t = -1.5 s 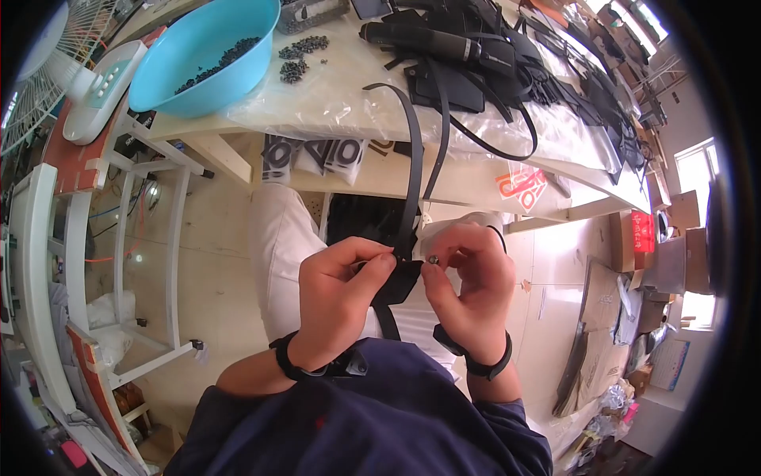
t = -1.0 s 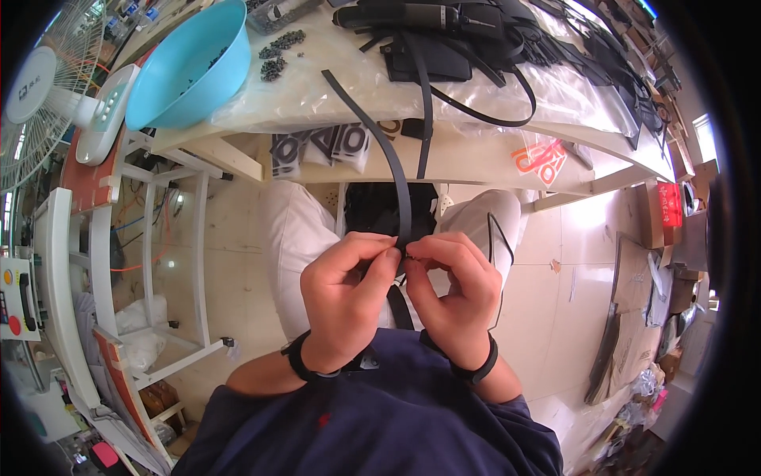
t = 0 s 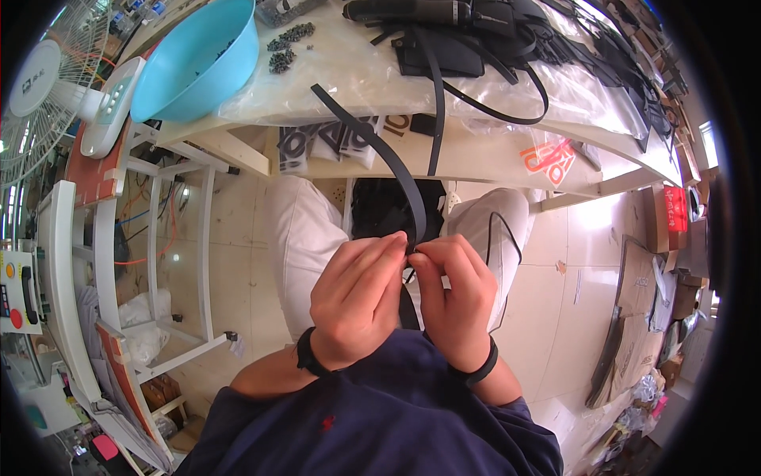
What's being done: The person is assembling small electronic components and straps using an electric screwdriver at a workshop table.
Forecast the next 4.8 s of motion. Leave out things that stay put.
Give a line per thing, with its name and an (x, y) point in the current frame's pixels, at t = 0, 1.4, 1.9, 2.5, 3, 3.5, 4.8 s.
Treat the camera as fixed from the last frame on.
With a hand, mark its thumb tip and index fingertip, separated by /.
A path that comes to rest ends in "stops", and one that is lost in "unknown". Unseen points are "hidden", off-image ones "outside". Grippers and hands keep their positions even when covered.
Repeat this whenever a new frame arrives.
black electric screwdriver: (426, 11) (426, 11) (426, 11) (426, 11) (426, 11) (426, 11) (534, 198)
black luggage tag with strap: (408, 271) (396, 272) (391, 264) (390, 261) (387, 262) (376, 262) (373, 356)
small metal screw: (410, 253) hidden (395, 246) (394, 241) (388, 242) (371, 231) (392, 318)
left hand: (395, 259)/(400, 237) (377, 252)/(382, 238) (371, 247)/(372, 237) (369, 246)/(369, 236) (367, 243)/(370, 233) (360, 239)/(356, 201) (394, 325)/(413, 308)
right hand: (413, 255)/(420, 253) (404, 247)/(398, 260) (394, 254)/(402, 240) (394, 246)/(394, 244) (391, 249)/(395, 235) (437, 124)/(447, 122) (582, 219)/(527, 148)

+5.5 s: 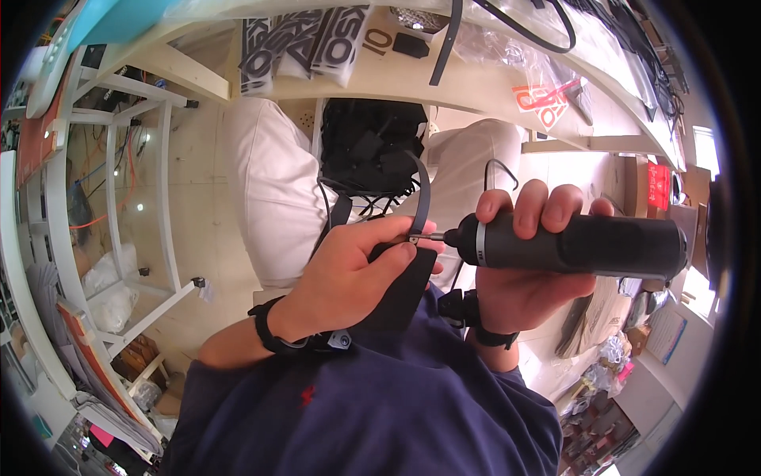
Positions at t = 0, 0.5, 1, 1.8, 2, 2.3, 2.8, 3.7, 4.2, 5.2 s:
black electric screwdriver: (568, 245) (561, 258) (542, 315) (523, 340) (519, 341) (519, 337) (499, 350) (571, 230) (566, 223) hidden
left hand: (408, 246)/(431, 228) (403, 243)/(425, 227) (402, 240)/(414, 226) (405, 241)/(420, 229) (406, 242)/(419, 229) (406, 244)/(419, 231) (400, 243)/(415, 228) (393, 98)/(387, 72) outside outside
right hand: (598, 309)/(621, 196) (582, 325)/(610, 208) (512, 374)/(598, 283) (497, 389)/(563, 338) (488, 390)/(554, 340) (486, 385)/(553, 332) (447, 400)/(533, 354) (567, 261)/(584, 192) (551, 253)/(571, 184) unknown

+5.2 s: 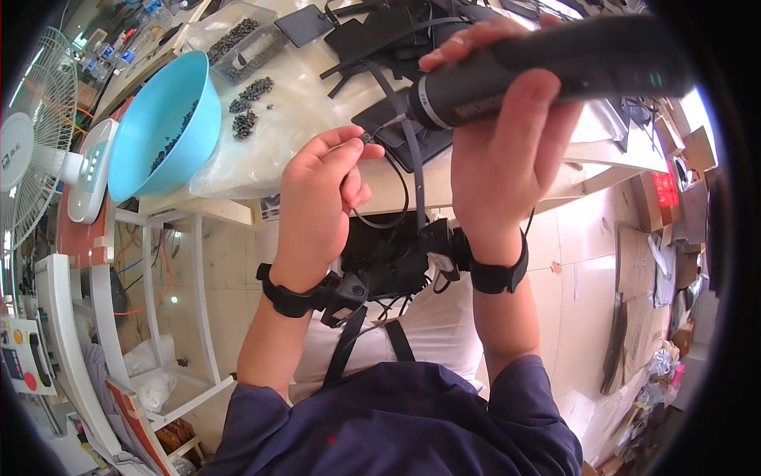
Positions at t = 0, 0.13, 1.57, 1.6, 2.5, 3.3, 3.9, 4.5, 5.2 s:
black electric screwdriver: (541, 69) (514, 50) (383, 82) (382, 83) (377, 86) (597, 146) (608, 170) (518, 57) (442, 50)
black luggage tag with strap: (398, 129) (396, 129) (376, 144) (377, 145) (389, 145) hidden hidden hidden hidden
black luggage tag with strap: hidden hidden hidden hidden hidden (433, 130) (431, 146) (391, 161) (390, 148)
left hand: (353, 143)/(361, 133) (361, 148)/(365, 137) (355, 157)/(350, 151) (355, 156)/(350, 150) (363, 152)/(360, 144) (354, 232)/(351, 219) (421, 172)/(426, 140) (394, 157)/(393, 133) (397, 173)/(388, 128)
right hand: (567, 95)/(548, 15) (517, 61)/(508, 1) (377, 58)/(387, 18) (373, 60)/(381, 19) (373, 62)/(376, 14) (626, 179)/(607, 96) (614, 203)/(603, 122) (496, 61)/(495, 31) (425, 48)/(440, 19)

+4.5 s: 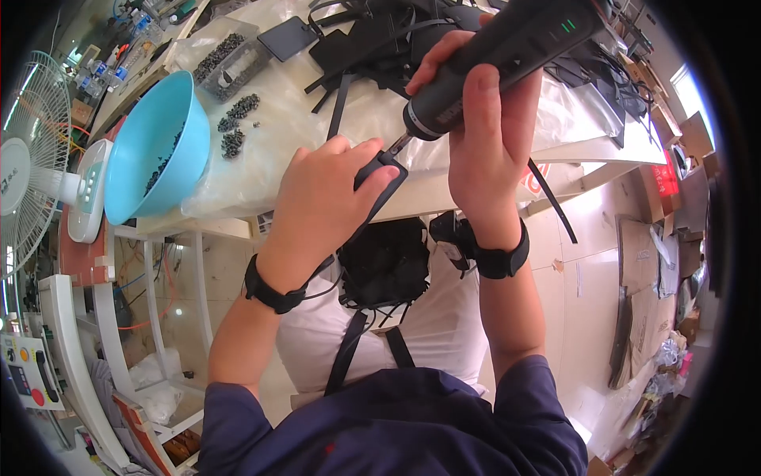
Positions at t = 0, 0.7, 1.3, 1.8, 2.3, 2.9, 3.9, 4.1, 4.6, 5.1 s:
black electric screwdriver: (499, 59) (421, 58) (447, 73) (470, 83) (436, 77) (429, 73) (429, 68) (430, 66) (428, 68) (592, 121)
black luggage tag with strap: (376, 176) (373, 163) (388, 156) (397, 159) (392, 147) (394, 145) (398, 144) (399, 144) (402, 146) (399, 185)
left hand: (382, 170)/(380, 145) (385, 186)/(375, 140) (405, 171)/(397, 139) (419, 173)/(407, 141) (418, 161)/(404, 137) (418, 160)/(404, 138) (419, 159)/(407, 137) (415, 155)/(394, 134) (417, 163)/(405, 141) (417, 214)/(413, 175)
right hand: (475, 67)/(475, 34) (402, 58)/(417, 25) (442, 56)/(452, 26) (475, 73)/(477, 40) (424, 68)/(428, 15) (419, 72)/(417, 20) (417, 80)/(413, 21) (419, 82)/(416, 22) (412, 95)/(409, 31) (571, 174)/(568, 60)

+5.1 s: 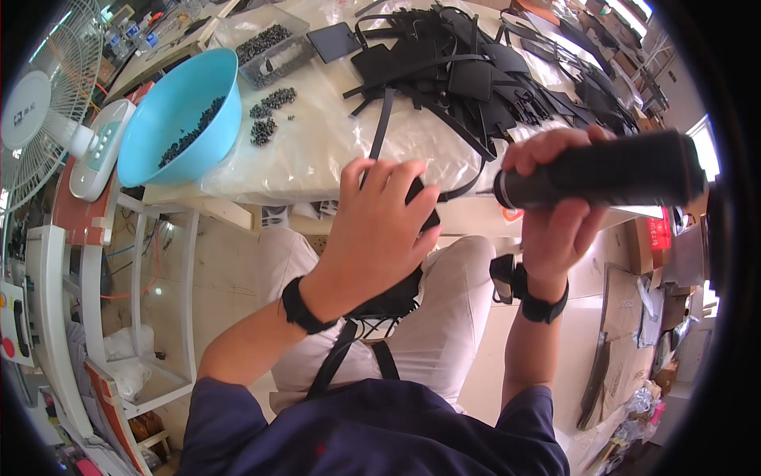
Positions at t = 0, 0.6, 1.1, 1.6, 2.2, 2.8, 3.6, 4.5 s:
black electric screwdriver: (601, 170) (557, 275) (574, 284) (540, 154) (568, 94) (526, 108) (514, 113) (484, 128)
black luggage tag with strap: (416, 202) (431, 171) (443, 147) stops
black luggage tag with strap: (470, 80) (504, 116) (521, 165) (490, 156) (475, 145) (477, 149) (461, 156) (454, 167)
left hand: (429, 231)/(433, 194) (488, 149)/(481, 135) (431, 182)/(440, 171) (445, 187)/(437, 156) (441, 196)/(443, 173) (450, 192)/(449, 162) (456, 196)/(441, 169) (458, 197)/(439, 173)
right hand: (578, 211)/(589, 116) (536, 304)/(552, 242) (552, 308)/(568, 248) (530, 157)/(532, 130) (565, 80)/(554, 78) (542, 77)/(533, 69) (563, 112)/(528, 62) (510, 86)/(493, 41)

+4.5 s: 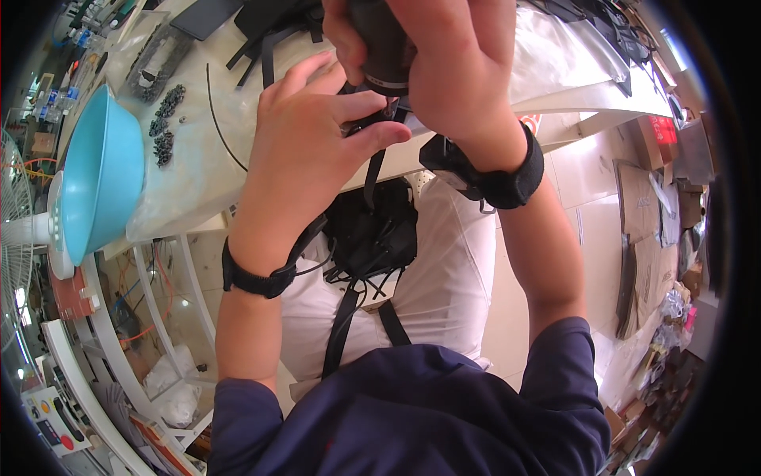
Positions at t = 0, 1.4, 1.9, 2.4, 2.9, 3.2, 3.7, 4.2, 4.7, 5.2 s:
black electric screwdriver: (386, 30) outside outside outside outside outside outside (401, 70) (434, 15) (396, 24)
black luggage tag with strap: (378, 105) hidden hidden hidden (401, 91) (396, 77) (396, 77) (405, 67) (411, 59) (396, 94)
left hand: (409, 138)/(379, 111) (385, 134)/(369, 119) (370, 146)/(357, 129) (352, 137)/(359, 104) (358, 131)/(363, 102) (217, 150)/(216, 128) (188, 122)/(189, 110) (320, 131)/(325, 112) (366, 112)/(367, 93) (350, 99)/(341, 74)
right hand: outside outside (357, 6)/outside unknown

